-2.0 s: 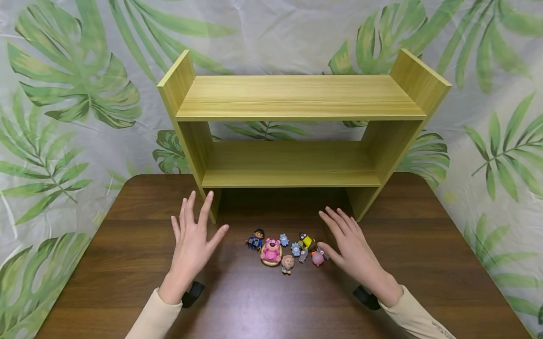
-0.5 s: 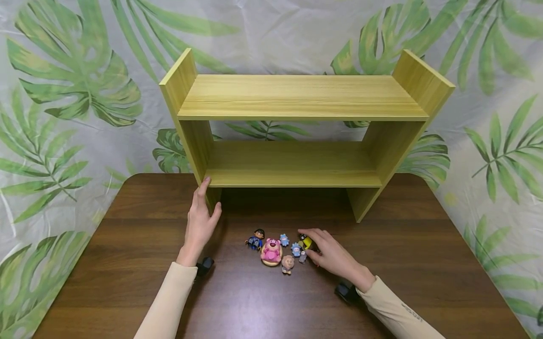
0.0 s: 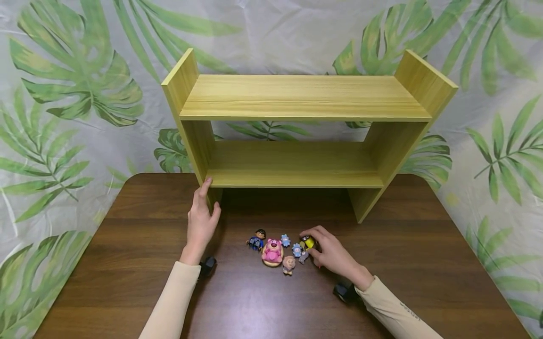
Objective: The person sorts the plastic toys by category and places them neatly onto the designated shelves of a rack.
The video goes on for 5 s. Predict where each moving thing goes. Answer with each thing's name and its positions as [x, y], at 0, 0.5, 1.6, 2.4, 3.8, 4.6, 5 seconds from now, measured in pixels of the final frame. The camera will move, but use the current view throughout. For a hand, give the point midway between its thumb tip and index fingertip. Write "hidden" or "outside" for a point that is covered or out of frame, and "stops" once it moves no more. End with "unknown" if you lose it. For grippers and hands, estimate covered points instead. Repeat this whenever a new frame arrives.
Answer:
yellow minion figurine: [308, 242] [312, 236] [302, 216] [288, 198] [259, 175] [242, 170] [235, 166]
right hand: [307, 241] [311, 236] [302, 215] [288, 198] [260, 176] [244, 170] [237, 166]

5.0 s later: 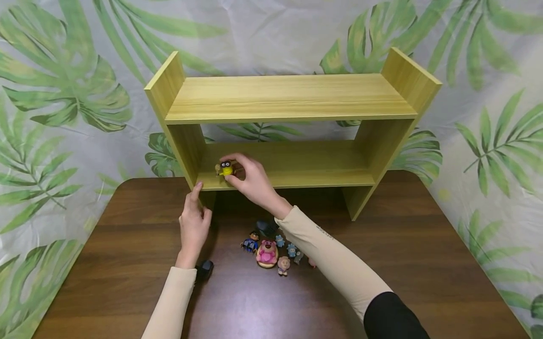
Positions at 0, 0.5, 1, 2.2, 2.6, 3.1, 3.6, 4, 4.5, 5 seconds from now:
right hand: [227, 168] [223, 166] [220, 163] [235, 165] [256, 171] [281, 181] [294, 199] [303, 218] [313, 236] [313, 249]

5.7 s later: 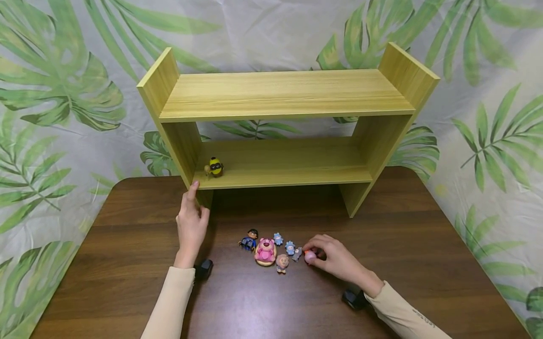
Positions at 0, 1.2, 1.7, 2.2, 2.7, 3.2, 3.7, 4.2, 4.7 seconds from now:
round pink and orange figurine: [310, 256] [302, 231] [294, 224] [286, 212] [275, 198] [267, 186] [259, 175] [254, 170] [251, 168]
right hand: [308, 253] [301, 231] [296, 223] [288, 211] [277, 199] [269, 187] [260, 175] [254, 169] [251, 167]

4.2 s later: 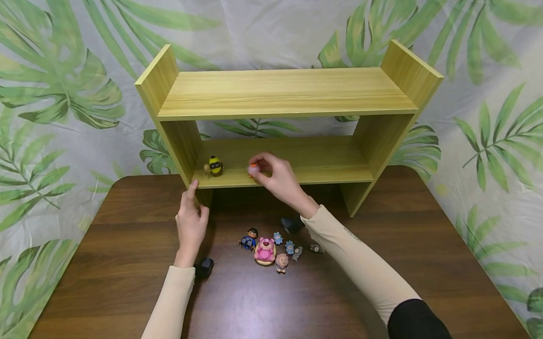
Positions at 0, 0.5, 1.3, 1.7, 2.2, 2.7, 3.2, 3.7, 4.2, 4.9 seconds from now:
right hand: [253, 168] [251, 167] [252, 167] [266, 168] [287, 180] [303, 199] [309, 219] [312, 232] [313, 243] [313, 246]

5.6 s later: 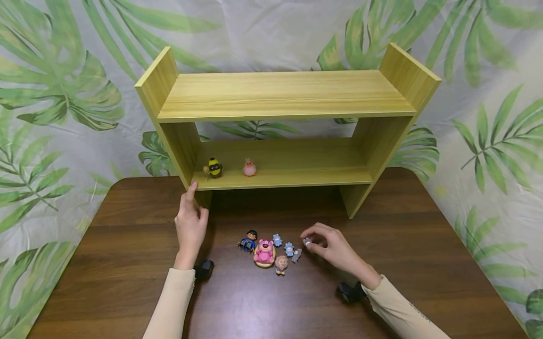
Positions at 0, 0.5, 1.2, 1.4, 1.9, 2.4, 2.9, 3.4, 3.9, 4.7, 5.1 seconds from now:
small gray figurine: [307, 241] [305, 231] [302, 207] [300, 202] [297, 187] [292, 176] [287, 169] [284, 166] stops
right hand: [307, 240] [306, 230] [303, 207] [301, 202] [298, 187] [293, 177] [287, 169] [286, 166] [284, 166] [289, 166] [301, 172]

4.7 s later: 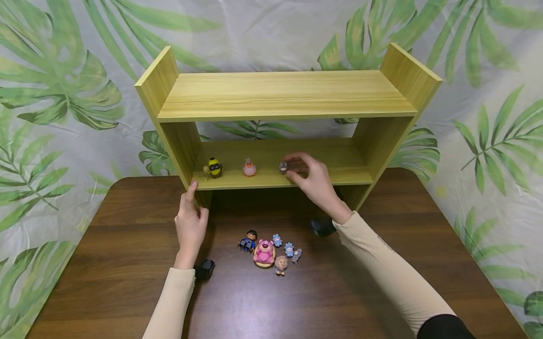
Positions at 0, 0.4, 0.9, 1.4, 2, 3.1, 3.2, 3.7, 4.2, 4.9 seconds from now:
small gray figurine: [296, 255] [296, 255] [296, 255] [296, 255] [296, 255] [297, 253] [297, 252] [298, 250] [300, 244] [303, 229]
right hand: [289, 166] [302, 172] [304, 193] [300, 218] [295, 240] [296, 250] [295, 251] [298, 250] [300, 244] [304, 229]

